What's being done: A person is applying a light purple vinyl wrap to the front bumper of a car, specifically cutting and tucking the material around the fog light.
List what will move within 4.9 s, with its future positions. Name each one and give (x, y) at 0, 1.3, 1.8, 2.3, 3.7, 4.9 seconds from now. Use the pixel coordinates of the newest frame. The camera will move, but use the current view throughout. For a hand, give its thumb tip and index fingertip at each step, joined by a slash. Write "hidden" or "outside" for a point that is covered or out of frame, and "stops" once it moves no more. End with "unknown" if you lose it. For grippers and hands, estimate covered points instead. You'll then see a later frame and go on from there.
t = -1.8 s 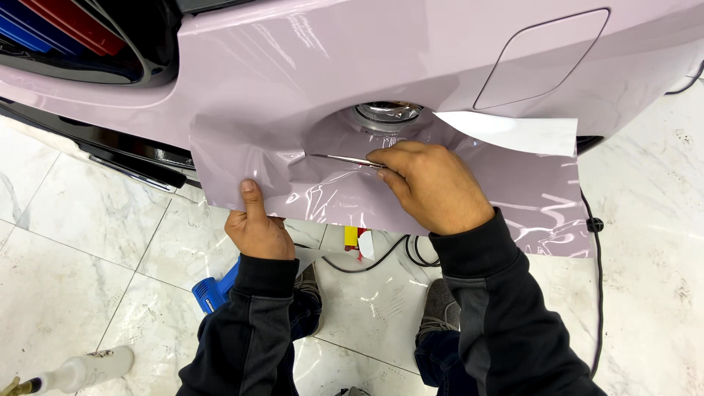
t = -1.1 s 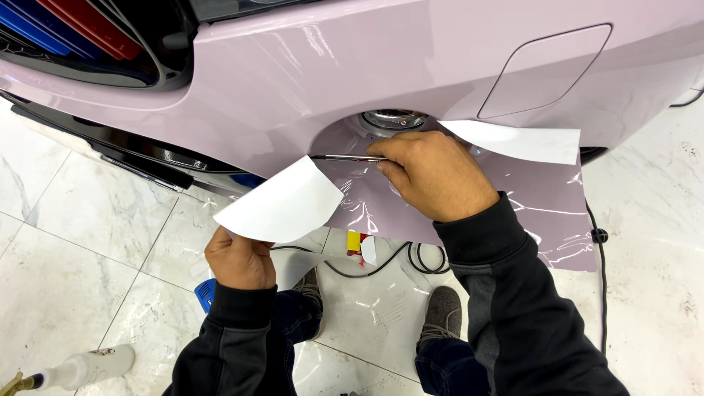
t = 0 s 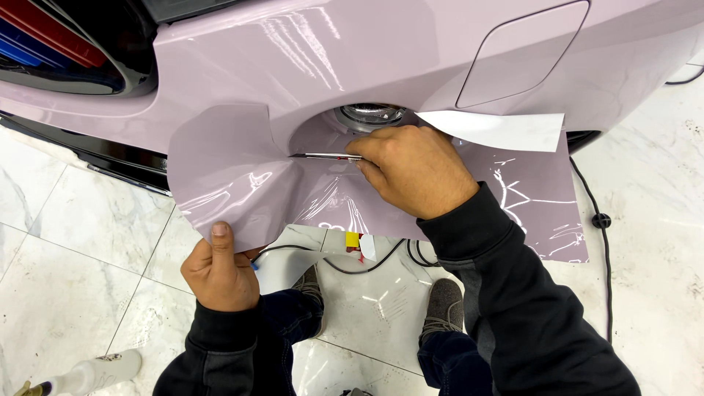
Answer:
slim metal utility knife: (334, 156) (328, 160) (327, 165) (331, 170) (346, 177) (364, 182)
light purple vinyl offcut: (233, 176) (235, 184) (235, 183) (231, 184) (229, 178) (215, 195)
left hand: (219, 230)/(237, 232) (240, 245)/(259, 261) (225, 244)/(246, 239) (217, 229)/(241, 227) (197, 209)/(217, 208) (188, 253)/(212, 239)
right hand: (364, 162)/(353, 153) (348, 165)/(335, 159) (351, 172)/(338, 164) (355, 177)/(345, 172) (376, 184)/(368, 177) (401, 186)/(392, 186)

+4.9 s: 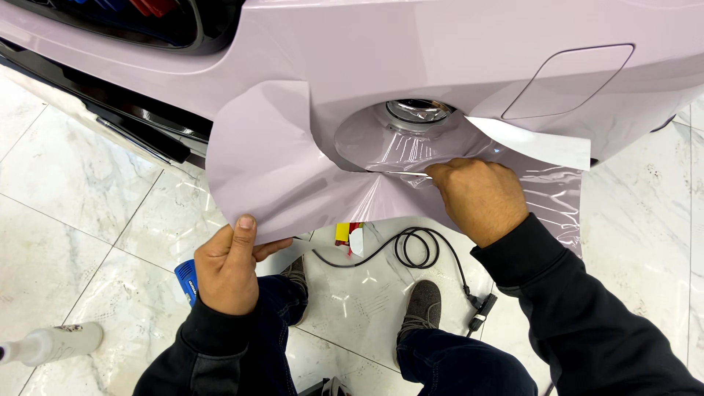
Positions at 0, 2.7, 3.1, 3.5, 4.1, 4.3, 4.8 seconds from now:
slim metal utility knife: (409, 174) (563, 227) (483, 202) (452, 183) (453, 187) (455, 190) (461, 197)
light purple vinyl offcut: (275, 165) hidden hidden hidden (142, 254) stops
left hand: (245, 217)/(263, 208) (91, 205)/(61, 194) (390, 198)/(398, 174) (418, 173)/(409, 133) (434, 186)/(422, 138) (434, 195)/(425, 144) (428, 190)/(441, 145)
right hand: (446, 182)/(435, 182) (529, 204)/(520, 221) (474, 186)/(473, 189) (446, 189)/(438, 182) (455, 198)/(435, 203) (451, 200)/(433, 207) (447, 202)/(435, 193)

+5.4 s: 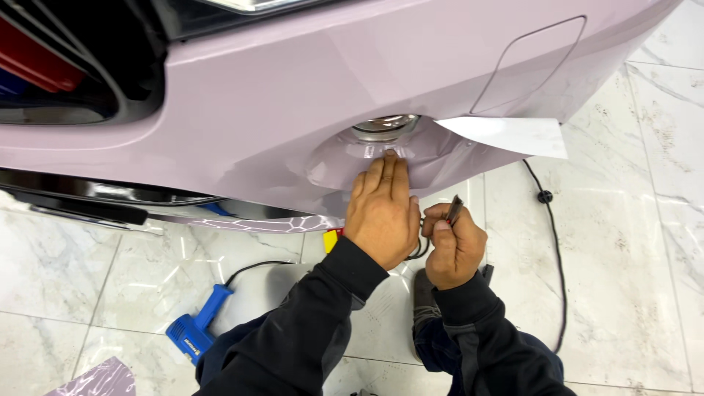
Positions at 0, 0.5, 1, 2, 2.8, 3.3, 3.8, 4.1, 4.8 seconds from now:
slim metal utility knife: (453, 212) (456, 211) (453, 214) (261, 281) (270, 290) (272, 309) (254, 303) (247, 304) (246, 298)
small yellow squeegee: (330, 240) (330, 240) (330, 240) (330, 240) (330, 240) (330, 240) (330, 240) (330, 240) (341, 253)
pink tucking stick: (339, 266) (339, 266) (339, 266) (339, 266) (342, 259) (343, 255) (284, 319) (287, 299) (290, 289)
left hand: (415, 202)/(402, 161) (415, 201)/(413, 164) (416, 177)/(390, 147) (253, 268)/(273, 274) (268, 279)/(283, 289) (273, 307)/(286, 318) (271, 299)/(276, 302) (267, 299)/(270, 304) (266, 295)/(267, 300)
right hand: (443, 218)/(426, 212) (442, 219)/(428, 214) (443, 223)/(426, 219) (340, 284)/(339, 283) (345, 273)/(337, 265) (345, 276)/(346, 275) (306, 314)/(298, 316) (327, 255)/(319, 238) (347, 266)/(344, 261)

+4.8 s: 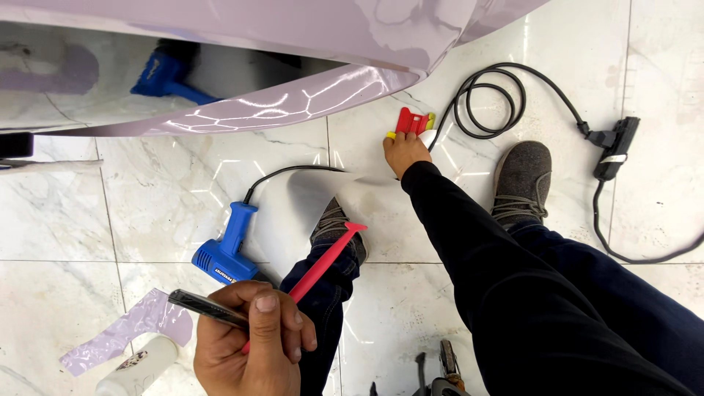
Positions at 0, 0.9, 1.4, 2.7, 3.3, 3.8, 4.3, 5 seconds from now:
pink tucking stick: (319, 267) outside outside outside outside stops
right hand: (403, 153)/(396, 146) (648, 345)/(658, 328) unknown

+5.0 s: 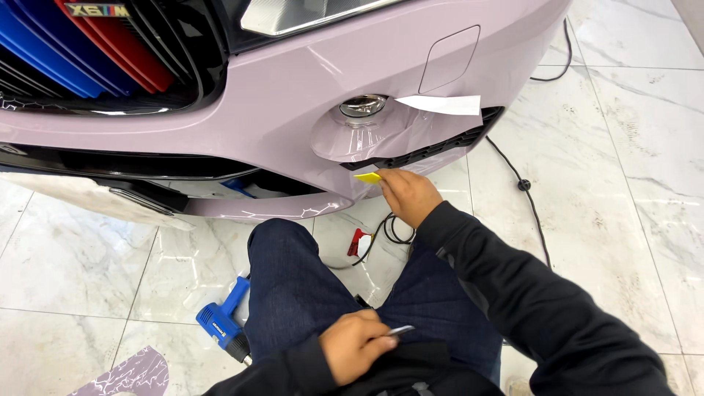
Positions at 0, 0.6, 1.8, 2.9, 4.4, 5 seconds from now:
slim metal utility knife: (396, 331) (418, 344) hidden hidden hidden hidden
small yellow squeegee: (368, 177) (387, 226) (342, 128) (337, 121) (335, 117) (331, 124)
left hand: (394, 339)/(387, 348) (396, 353)/(398, 356) (334, 135)/(339, 143) (332, 130)/(336, 140) (335, 126)/(338, 134) (332, 133)/(334, 143)
right hand: (382, 184)/(377, 171) (390, 230)/(380, 220) (346, 139)/(342, 129) (347, 124)/(346, 109) (350, 126)/(346, 117) (344, 141)/(340, 124)

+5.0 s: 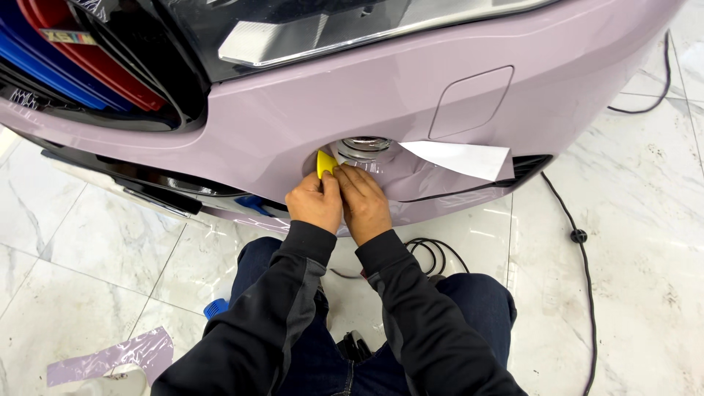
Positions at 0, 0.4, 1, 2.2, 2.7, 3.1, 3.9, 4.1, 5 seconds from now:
small yellow squeegee: (326, 164) (325, 161) (331, 161) (337, 157) (331, 159) (330, 159) (345, 166) (346, 167) (358, 171)
left hand: (326, 173)/(329, 183) (324, 169)/(330, 180) (332, 170)/(335, 181) (336, 166)/(334, 181) (328, 166)/(326, 184) (330, 166)/(332, 184) (336, 173)/(346, 189) (336, 175)/(349, 187) (358, 177)/(368, 187)
right hand: (338, 184)/(332, 167) (338, 178)/(330, 166) (340, 180)/(337, 165) (338, 182)/(340, 165) (330, 185)/(332, 170) (334, 183)/(332, 168) (355, 186)/(346, 173) (358, 186)/(348, 172) (364, 187)/(354, 175)

